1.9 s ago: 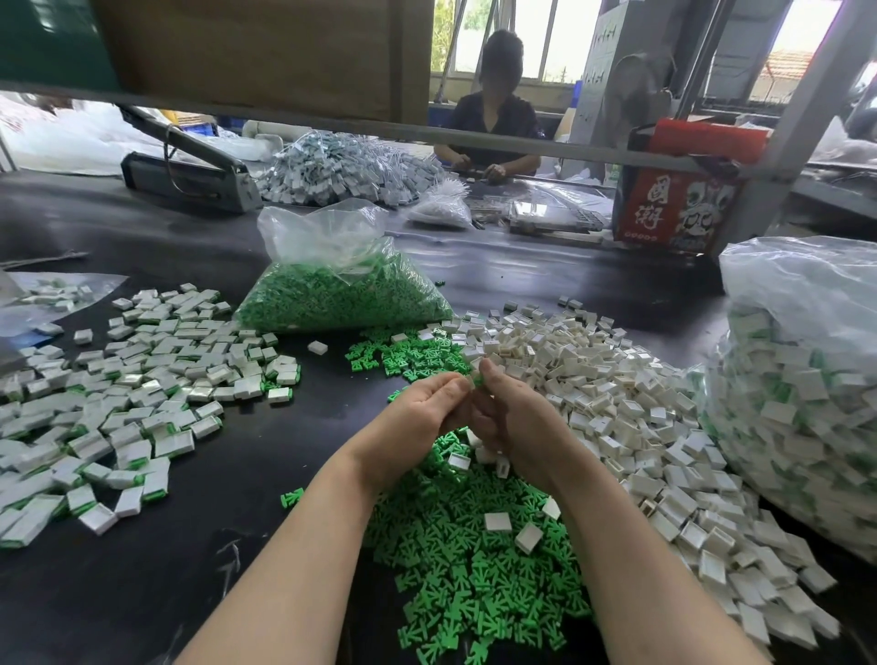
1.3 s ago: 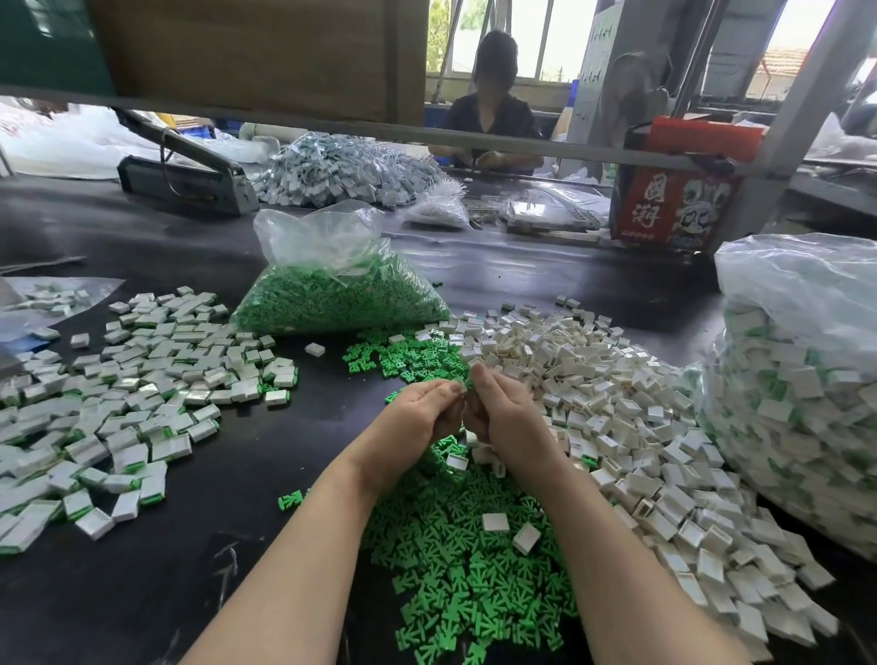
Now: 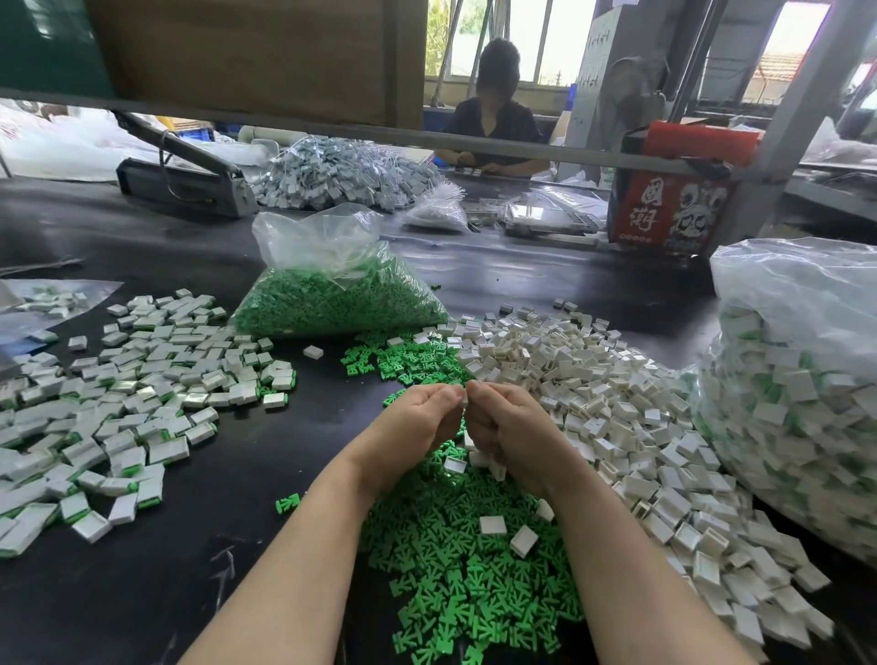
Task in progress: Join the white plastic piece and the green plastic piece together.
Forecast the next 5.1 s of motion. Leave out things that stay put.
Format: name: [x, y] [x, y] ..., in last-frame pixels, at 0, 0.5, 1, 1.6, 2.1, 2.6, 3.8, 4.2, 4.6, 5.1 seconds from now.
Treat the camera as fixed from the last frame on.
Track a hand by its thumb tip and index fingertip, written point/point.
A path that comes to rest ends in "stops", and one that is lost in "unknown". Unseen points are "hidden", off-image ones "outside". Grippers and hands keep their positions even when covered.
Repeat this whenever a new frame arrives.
left hand: [458, 388]/[467, 419] [456, 386]/[469, 417] [465, 387]/[470, 422] [457, 382]/[465, 412] [468, 384]/[467, 387] [472, 383]/[479, 393] [465, 384]/[476, 391] [464, 386]/[478, 396] [462, 384]/[476, 392] [461, 385]/[481, 388]
right hand: [467, 386]/[481, 415] [458, 373]/[454, 435] [464, 380]/[463, 433] [475, 364]/[469, 410] [484, 352]/[474, 400] [482, 351]/[471, 410] [466, 357]/[442, 404] [453, 364]/[430, 394] [454, 364]/[441, 411] [456, 365]/[452, 421]

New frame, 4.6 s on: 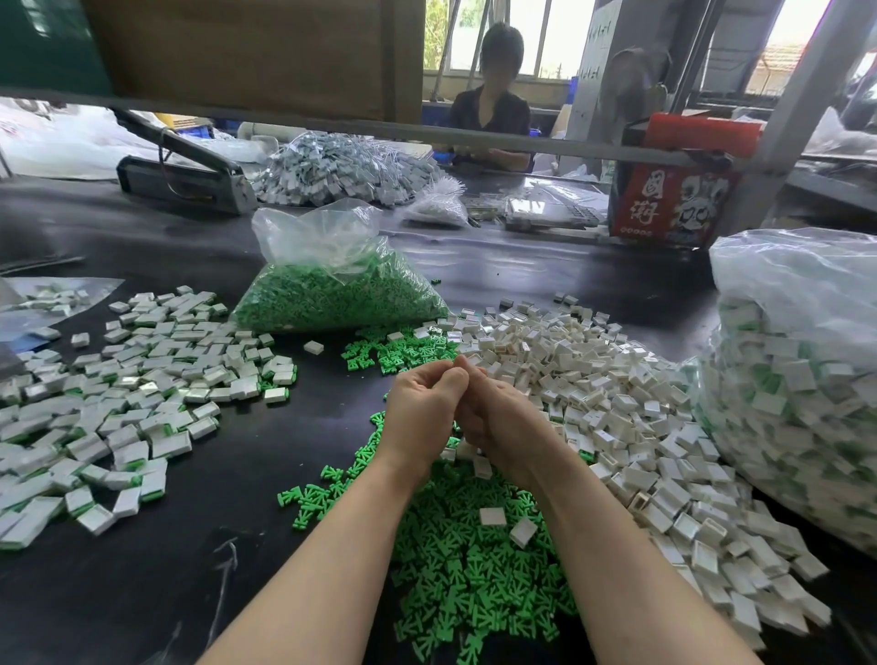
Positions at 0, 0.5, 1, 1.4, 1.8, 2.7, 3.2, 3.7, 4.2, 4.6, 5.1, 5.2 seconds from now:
left hand: [462, 377]/[476, 385] [460, 378]/[481, 381] [462, 378]/[483, 379] [461, 382]/[489, 375] [461, 380]/[491, 379] [459, 373]/[478, 386] [464, 372]/[483, 389] [467, 372]/[487, 387] [462, 377]/[479, 386] [471, 374]/[493, 376] [464, 371]/[488, 378] [456, 375]/[480, 385]
right hand: [453, 357]/[440, 404] [455, 358]/[452, 413] [455, 361]/[444, 411] [447, 365]/[428, 395] [452, 366]/[442, 401] [460, 356]/[437, 385] [475, 359]/[456, 393] [467, 360]/[458, 398] [452, 368]/[432, 382] [450, 373]/[449, 402] [448, 364]/[433, 405] [461, 356]/[432, 388]

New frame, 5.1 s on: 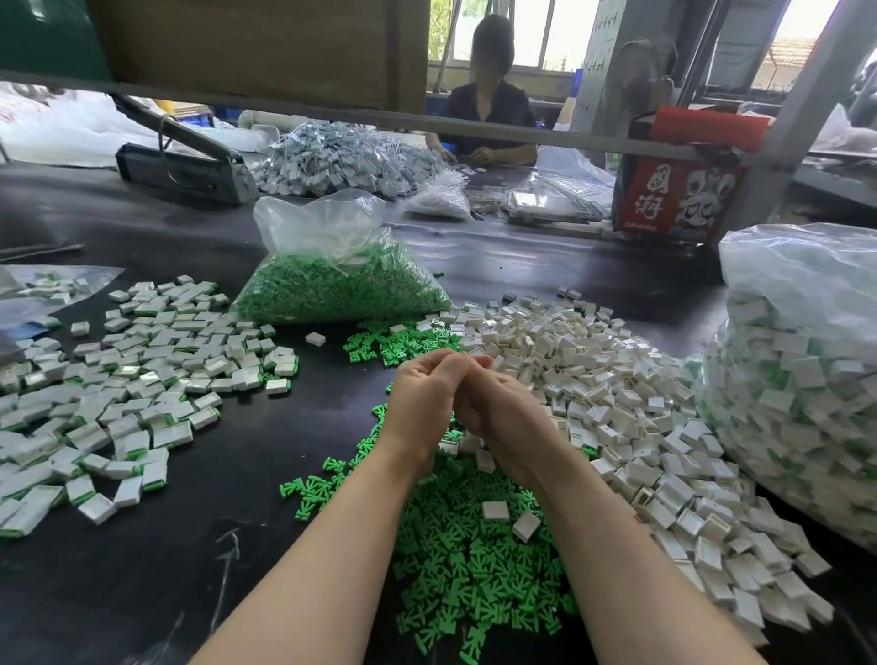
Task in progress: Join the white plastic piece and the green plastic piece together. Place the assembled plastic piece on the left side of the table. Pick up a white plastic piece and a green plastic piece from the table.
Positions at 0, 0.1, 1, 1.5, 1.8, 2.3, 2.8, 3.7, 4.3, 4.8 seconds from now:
small green plastic clip: hidden hidden hidden hidden hidden hidden [469, 381] [473, 353] [474, 347] [465, 348]
left hand: [468, 364]/[492, 371] [460, 368]/[484, 378] [396, 323]/[395, 326] [226, 367]/[261, 342] [271, 331]/[305, 317] [441, 375]/[444, 371] [471, 392]/[467, 380] [460, 360]/[450, 348] [472, 358]/[467, 345] [464, 356]/[462, 341]
right hand: [453, 357]/[436, 398] [466, 349]/[436, 381] [483, 352]/[474, 384] [476, 380]/[471, 379] [455, 401]/[444, 372] [458, 389]/[458, 386] [477, 370]/[478, 377] [484, 352]/[482, 340] [484, 345]/[480, 352] [474, 351]/[471, 359]

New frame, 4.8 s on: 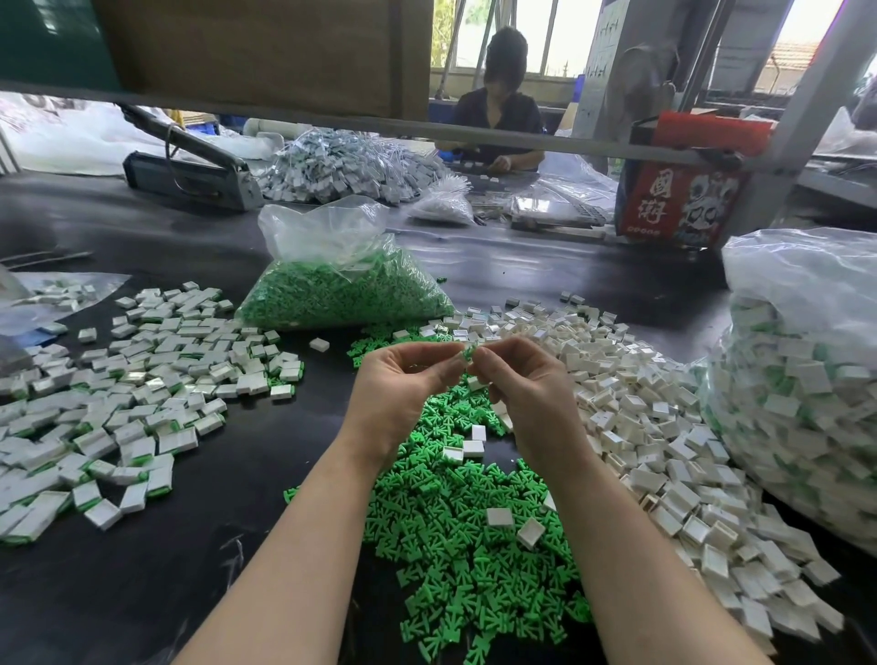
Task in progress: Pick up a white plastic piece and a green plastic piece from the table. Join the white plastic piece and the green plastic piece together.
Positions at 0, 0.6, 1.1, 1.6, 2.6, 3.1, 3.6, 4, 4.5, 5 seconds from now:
small white plastic piece: [462, 355] [461, 377] [465, 382] hidden hidden hidden hidden [458, 383] [456, 376] hidden
small green plastic clip: [469, 354] [468, 372] [470, 376] hidden hidden hidden hidden hidden [460, 374] hidden
left hand: [467, 362]/[465, 347] [461, 374]/[467, 403] [460, 379]/[460, 409] [464, 377]/[463, 406] [475, 391]/[480, 411] [470, 386]/[469, 417] [469, 383]/[470, 405] [474, 387]/[456, 396] [459, 363]/[450, 397] [453, 364]/[456, 386]
right hand: [477, 356]/[474, 365] [473, 369]/[470, 393] [473, 376]/[475, 403] [473, 373]/[469, 398] [467, 381]/[474, 429] [470, 367]/[471, 426] [474, 362]/[467, 402] [465, 374]/[456, 392] [466, 376]/[459, 380] [468, 364]/[467, 386]

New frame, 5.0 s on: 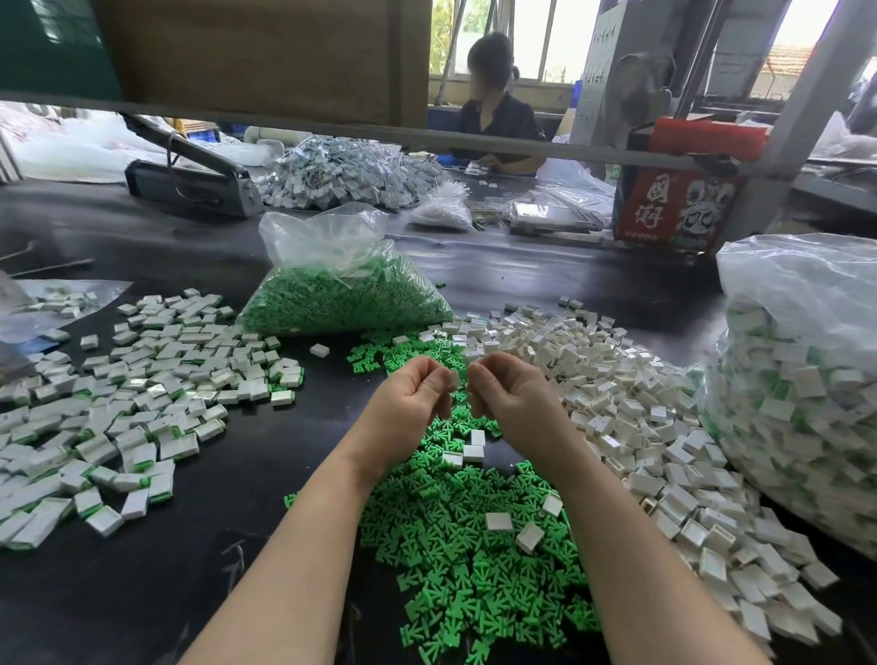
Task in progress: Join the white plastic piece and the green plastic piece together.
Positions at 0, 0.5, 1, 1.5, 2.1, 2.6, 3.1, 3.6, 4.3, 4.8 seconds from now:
left hand: [452, 369]/[455, 391] [445, 375]/[452, 405] [457, 381]/[458, 415] [460, 382]/[468, 412] [470, 384]/[475, 418] [475, 388]/[480, 418] [467, 380]/[473, 410] [460, 378]/[476, 397] [457, 373]/[467, 357] [464, 375]/[462, 368]
right hand: [466, 369]/[466, 391] [459, 375]/[461, 403] [464, 374]/[466, 414] [466, 372]/[463, 419] [468, 374]/[462, 429] [474, 374]/[472, 428] [481, 368]/[475, 415] [473, 365]/[470, 396] [481, 369]/[476, 383] [477, 369]/[477, 386]

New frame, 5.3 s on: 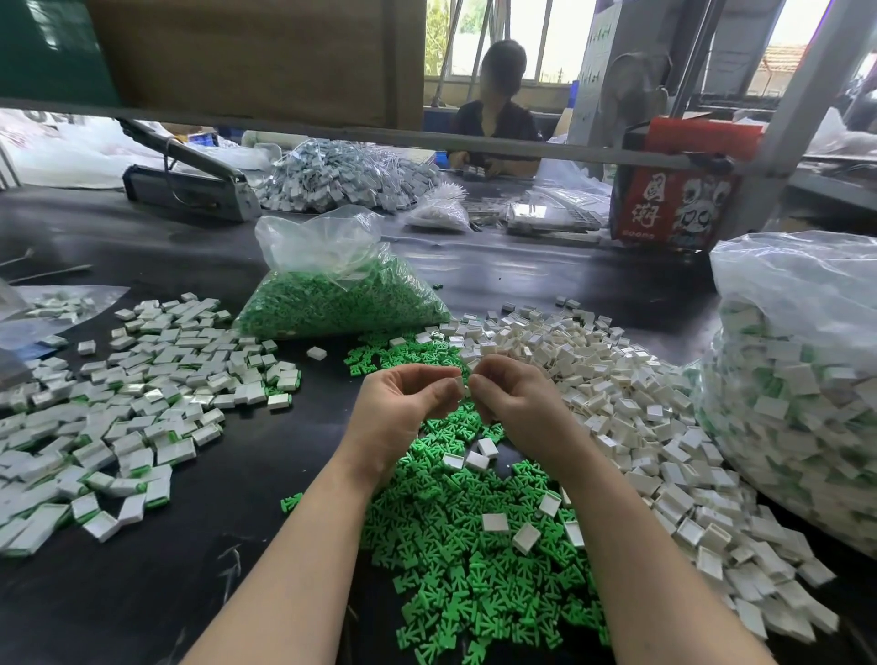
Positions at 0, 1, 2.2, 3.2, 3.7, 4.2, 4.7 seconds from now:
small white plastic piece: [462, 378] hidden [467, 390] [479, 384] [475, 385] hidden hidden
left hand: [461, 385]/[463, 374] [459, 399]/[471, 406] [469, 396]/[471, 406] [476, 389]/[483, 382] [469, 387]/[476, 388] [476, 387]/[481, 399] [475, 386]/[478, 399]
right hand: [469, 381]/[472, 400] [456, 386]/[459, 430] [472, 380]/[483, 420] [485, 363]/[456, 403] [477, 366]/[437, 390] [466, 375]/[432, 384] [464, 378]/[432, 381]

